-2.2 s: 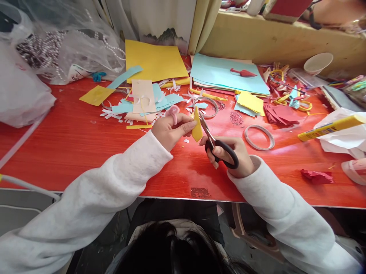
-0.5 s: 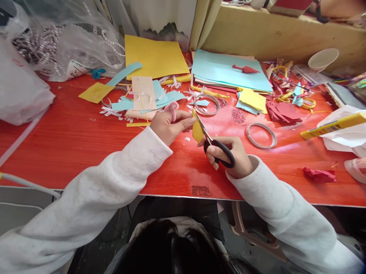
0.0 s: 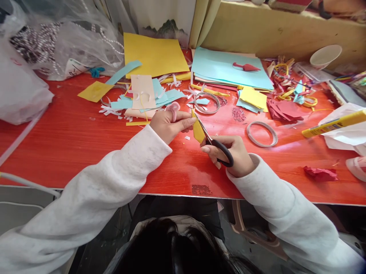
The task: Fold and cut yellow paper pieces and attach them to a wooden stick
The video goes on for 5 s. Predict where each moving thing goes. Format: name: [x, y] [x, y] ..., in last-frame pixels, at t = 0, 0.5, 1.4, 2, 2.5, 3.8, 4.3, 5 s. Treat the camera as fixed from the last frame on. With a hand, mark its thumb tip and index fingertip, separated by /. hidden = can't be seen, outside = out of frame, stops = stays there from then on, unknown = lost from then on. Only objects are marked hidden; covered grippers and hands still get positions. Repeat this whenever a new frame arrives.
black-handled scissors: [210, 142] [211, 142] [212, 142] [213, 142] [233, 131] [213, 147] [210, 148] [208, 148]
tie-shaped yellow paper piece: [198, 129] [199, 131] [201, 133] [202, 134] [187, 134] [182, 118] stops
left hand: [197, 118]/[196, 123] [199, 123]/[197, 126] [199, 126]/[200, 128] [205, 130]/[201, 131] [194, 125]/[190, 127] [193, 114]/[182, 117] [191, 112]/[183, 116] [189, 111]/[182, 113]
right hand: [199, 149]/[205, 151] [198, 148]/[208, 155] [198, 145]/[213, 159] [198, 145]/[215, 158] [223, 126]/[214, 140] [203, 152]/[201, 156] [197, 157]/[201, 158] [196, 158]/[202, 159]

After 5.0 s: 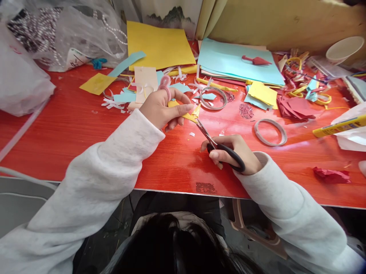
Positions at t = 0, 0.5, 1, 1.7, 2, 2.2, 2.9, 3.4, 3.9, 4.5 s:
black-handled scissors: [216, 145] [214, 145] [213, 146] [214, 146] [239, 144] [253, 132] hidden hidden hidden hidden
tie-shaped yellow paper piece: [185, 113] [184, 114] [184, 115] [184, 115] [152, 84] [182, 97] [210, 115] [220, 96] [216, 104] [217, 107]
left hand: [196, 106]/[189, 107] [197, 109]/[190, 109] [200, 109]/[190, 108] [201, 111]/[192, 112] [174, 80]/[169, 82] [189, 96]/[191, 91] [216, 121]/[223, 113] [215, 99]/[217, 87] [215, 107]/[218, 97] [210, 112]/[218, 111]
right hand: [203, 155]/[208, 156] [199, 157]/[207, 157] [198, 156]/[211, 158] [198, 157]/[210, 158] [218, 149]/[225, 149] [248, 141]/[255, 126] [230, 102]/[220, 107] [222, 104]/[214, 109] [224, 110]/[216, 112] [222, 113]/[214, 114]

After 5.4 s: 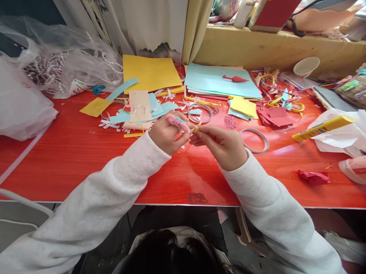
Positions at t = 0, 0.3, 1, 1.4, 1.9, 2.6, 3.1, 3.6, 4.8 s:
tie-shaped yellow paper piece: [196, 128] [195, 126] [191, 128] [196, 120] [206, 157] [208, 159] [201, 162] [197, 164] [195, 164]
left hand: [191, 128]/[192, 128] [186, 121]/[187, 122] [189, 131]/[190, 121] [148, 94]/[149, 90] [139, 101]/[138, 99] [199, 156]/[205, 156] [197, 157]/[203, 156] [197, 157]/[197, 158] [186, 140]/[189, 136]
right hand: [199, 135]/[193, 134] [199, 132]/[196, 134] [196, 136]/[194, 137] [204, 129]/[202, 131] [210, 164]/[212, 178] [224, 156]/[219, 148] [219, 155]/[214, 148] [216, 159]/[214, 152] [205, 171]/[206, 172]

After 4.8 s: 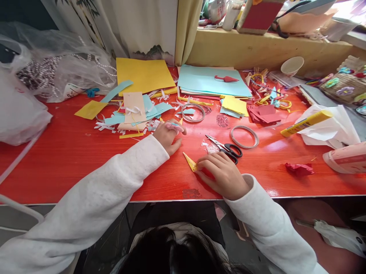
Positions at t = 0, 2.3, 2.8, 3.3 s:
stack of small yellow and blue paper squares: [234, 107] [241, 99] stops
left hand: [180, 139]/[183, 135] [224, 113]/[230, 106] [233, 102]/[227, 98] [232, 105]/[228, 100]
right hand: [198, 168]/[200, 169] [244, 102]/[238, 101] [243, 103]/[238, 103] [238, 107]/[236, 105]

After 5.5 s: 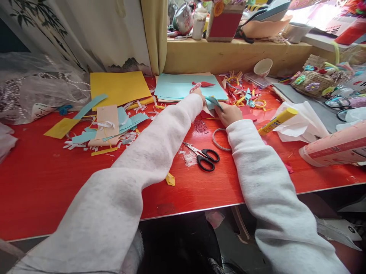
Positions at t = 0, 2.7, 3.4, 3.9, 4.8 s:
peach paper square: hidden [150, 141] [151, 142] [153, 152] [151, 162]
stack of small yellow and blue paper squares: [213, 104] [205, 114] stops
right hand: [215, 106]/[216, 106] [151, 136]/[162, 141] [153, 137]/[162, 141] [150, 140]/[153, 145] [151, 142]/[152, 145]

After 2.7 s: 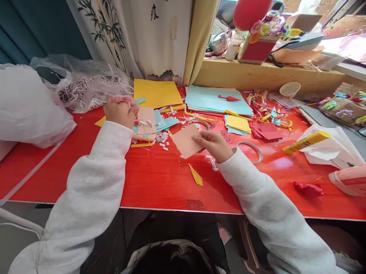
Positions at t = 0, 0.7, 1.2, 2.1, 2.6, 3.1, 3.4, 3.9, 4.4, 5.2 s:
peach paper square: [187, 141] [186, 142] [186, 151] [185, 159] [187, 157] [186, 159] [187, 160] [184, 158] [187, 160] [187, 168]
left hand: [138, 108]/[136, 106] [145, 111]/[146, 102] [185, 138]/[185, 131] [189, 140]/[187, 140] [188, 142]/[186, 139] [185, 143]/[185, 142] [187, 144]/[184, 143] [189, 143]/[185, 142] [185, 145]/[185, 145] [186, 154]/[184, 156]
right hand: [192, 137]/[195, 143] [191, 138]/[195, 143] [190, 140]/[187, 145] [189, 142]/[186, 145] [190, 141]/[187, 143] [188, 142]/[187, 145] [188, 144]/[187, 146] [189, 141]/[186, 145] [187, 143]/[190, 149] [186, 150]/[194, 156]

